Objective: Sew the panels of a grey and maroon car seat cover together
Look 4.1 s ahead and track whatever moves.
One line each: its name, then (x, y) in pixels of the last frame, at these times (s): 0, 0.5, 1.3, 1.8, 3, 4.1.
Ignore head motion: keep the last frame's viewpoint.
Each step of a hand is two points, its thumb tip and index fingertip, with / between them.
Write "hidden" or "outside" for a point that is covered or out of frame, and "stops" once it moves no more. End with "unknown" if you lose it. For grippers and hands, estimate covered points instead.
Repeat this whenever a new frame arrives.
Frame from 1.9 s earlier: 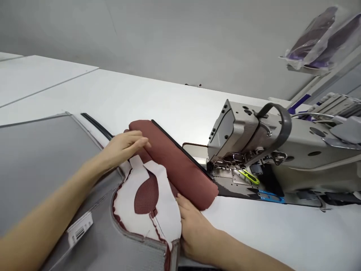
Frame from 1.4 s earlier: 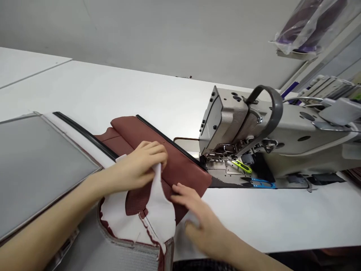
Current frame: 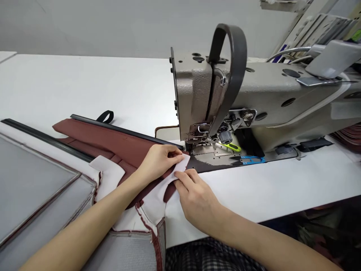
grey and maroon car seat cover: (85, 192) (83, 197) (79, 222) (92, 214) (101, 214) (106, 216)
left hand: (184, 155)/(182, 159) (183, 153)/(177, 152) (184, 145)/(182, 147) (180, 175)/(187, 172) (181, 166)/(189, 161) (178, 170)/(186, 169)
right hand: (183, 189)/(174, 185) (182, 179)/(179, 181) (192, 168)/(187, 173) (191, 170)/(192, 176) (192, 175)/(190, 177) (192, 183)/(185, 186)

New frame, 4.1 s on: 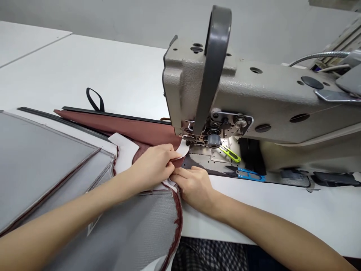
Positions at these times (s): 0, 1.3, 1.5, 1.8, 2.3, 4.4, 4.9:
grey and maroon car seat cover: (90, 184) (99, 182) (95, 185) (98, 185) (86, 183) (90, 171) (33, 219)
left hand: (167, 163)/(177, 165) (178, 158)/(184, 162) (179, 154)/(185, 158) (198, 176)/(204, 176) (163, 197)/(161, 225) (175, 154)/(183, 149) unknown
right hand: (178, 181)/(171, 181) (189, 176)/(182, 177) (190, 171)/(182, 174) (191, 168)/(182, 169) (185, 172)/(181, 174) (195, 164)/(185, 159) (199, 164)/(186, 155)

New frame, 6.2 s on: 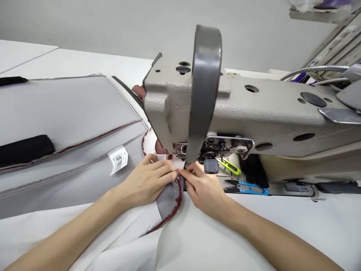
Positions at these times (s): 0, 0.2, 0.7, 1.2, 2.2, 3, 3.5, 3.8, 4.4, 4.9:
grey and maroon car seat cover: (79, 158) (77, 165) (80, 169) (76, 165) (72, 168) (47, 164) (37, 168) (36, 169) (54, 161) (50, 159)
left hand: (167, 176)/(175, 178) (171, 177)/(175, 179) (173, 174)/(180, 172) (172, 174)/(179, 175) (173, 166)/(182, 165) (175, 192)/(171, 169) (177, 174)/(173, 172) (179, 166)/(173, 170) (180, 175)/(176, 176) (166, 189)/(176, 181)
right hand: (190, 178)/(179, 174) (192, 181)/(181, 178) (192, 177)/(185, 174) (195, 176)/(184, 174) (199, 178)/(184, 169) (194, 176)/(185, 164) (182, 200)/(179, 180) (158, 218)/(166, 181) (191, 172)/(183, 165) (191, 174)/(181, 175)

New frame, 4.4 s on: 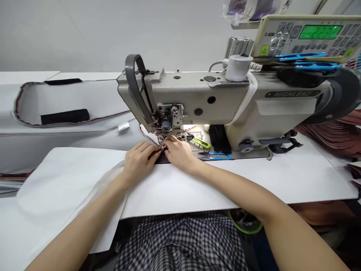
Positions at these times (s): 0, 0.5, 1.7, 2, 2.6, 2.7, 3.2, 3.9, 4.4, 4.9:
grey and maroon car seat cover: (71, 135) (68, 136) (78, 130) (77, 133) (81, 135) (82, 135) (82, 136) (86, 131) (81, 133) (82, 132)
left hand: (158, 150)/(157, 153) (149, 161)/(157, 156) (157, 149)/(160, 146) (153, 149)/(156, 143) (159, 142)/(159, 143) (160, 144)/(160, 144) (160, 145)/(161, 144) (157, 147)/(162, 150) (155, 147)/(159, 149) (155, 148)/(160, 151)
right hand: (169, 150)/(163, 146) (169, 152)/(162, 154) (171, 152)/(162, 149) (170, 150)/(164, 147) (158, 177)/(156, 159) (151, 182)/(153, 160) (132, 181)/(145, 158) (170, 155)/(165, 152) (171, 150)/(164, 147) (171, 152)/(165, 148)

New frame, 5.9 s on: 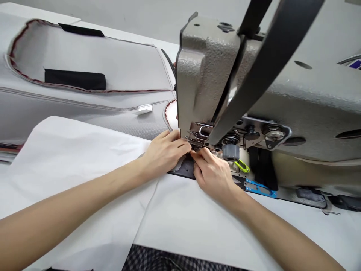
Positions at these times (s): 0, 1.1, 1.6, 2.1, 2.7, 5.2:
grey and maroon car seat cover: (87, 113) (84, 107) (75, 106) (0, 84) outside outside
left hand: (184, 148)/(184, 153) (185, 149)/(185, 153) (177, 140)/(175, 141) (139, 125)/(133, 130) (120, 157)/(130, 149) unknown
right hand: (199, 162)/(191, 154) (199, 163)/(190, 158) (199, 164)/(189, 160) (196, 163)/(189, 161) (181, 179)/(169, 171) outside/(11, 159)

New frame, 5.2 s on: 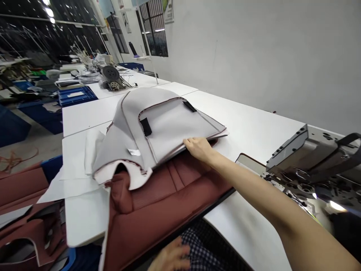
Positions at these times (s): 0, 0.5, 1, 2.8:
grey and maroon car seat cover: (158, 162) (94, 120) (177, 161) (180, 146)
right hand: (188, 143)/(186, 145) outside/(154, 17) (218, 184)/(217, 183) (211, 198)/(215, 202)

